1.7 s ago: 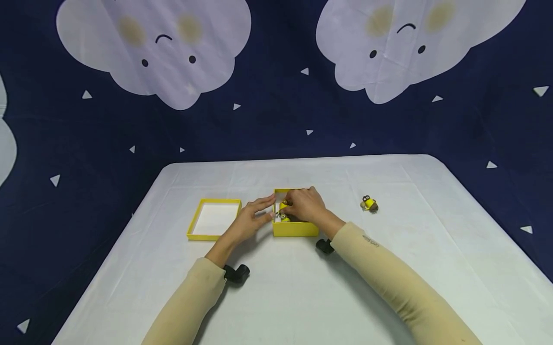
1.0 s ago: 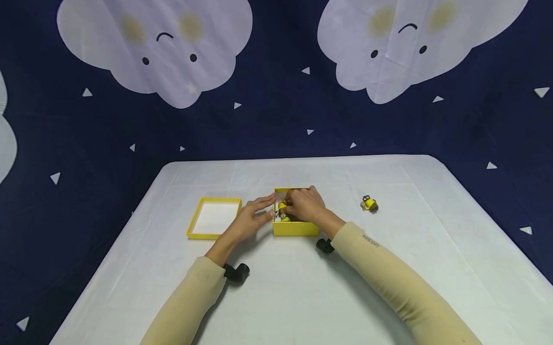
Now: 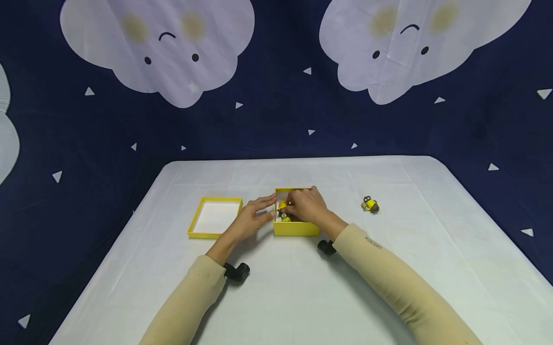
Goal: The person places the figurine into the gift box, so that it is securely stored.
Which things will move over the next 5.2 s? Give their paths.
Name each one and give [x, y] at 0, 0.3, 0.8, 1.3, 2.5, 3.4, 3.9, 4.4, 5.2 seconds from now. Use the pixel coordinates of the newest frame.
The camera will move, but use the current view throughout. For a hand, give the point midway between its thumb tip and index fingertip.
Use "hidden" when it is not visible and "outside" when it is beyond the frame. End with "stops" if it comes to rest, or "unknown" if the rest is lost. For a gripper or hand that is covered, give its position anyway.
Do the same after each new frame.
right hand: [285, 208] [285, 208] [286, 206] [292, 197] [354, 190] [367, 203] [371, 204] [371, 203] [361, 200]

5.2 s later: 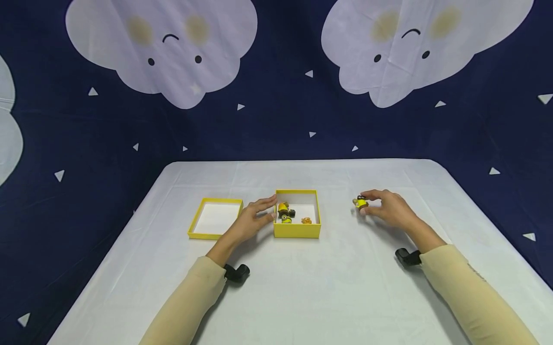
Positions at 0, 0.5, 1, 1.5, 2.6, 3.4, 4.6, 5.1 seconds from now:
yellow minion figurine with goggles: [361, 202] [347, 200] [332, 198] [316, 197] [305, 205] stops
right hand: [362, 202] [347, 199] [331, 198] [315, 197] [303, 205] [303, 208] [303, 206] [304, 203]

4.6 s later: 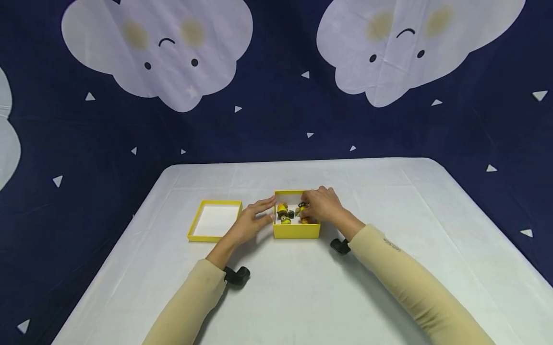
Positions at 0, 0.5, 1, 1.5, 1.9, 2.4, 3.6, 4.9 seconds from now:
left hand: [276, 208] [270, 205] [251, 204] [229, 205] [212, 208] [199, 211] [192, 226] [193, 226]
right hand: [301, 207] [302, 203] [290, 207] [265, 219] [249, 222] [237, 221] [234, 228] [234, 224]

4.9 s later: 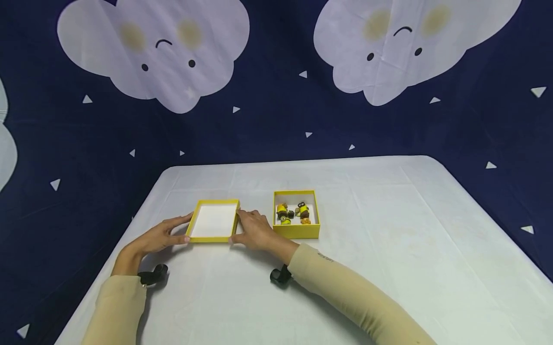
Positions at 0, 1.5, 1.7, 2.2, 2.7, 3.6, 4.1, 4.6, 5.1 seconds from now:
yellow gift box lid: [213, 221] [238, 190] [246, 189] [268, 187] [284, 184] [300, 186] [300, 190] [297, 197] [296, 202]
left hand: [192, 227] [214, 201] [223, 200] [245, 198] [260, 196] [273, 194] [275, 193] [277, 204] [275, 209]
right hand: [233, 225] [263, 200] [273, 199] [294, 199] [308, 192] [326, 188] [324, 190] [321, 202] [318, 209]

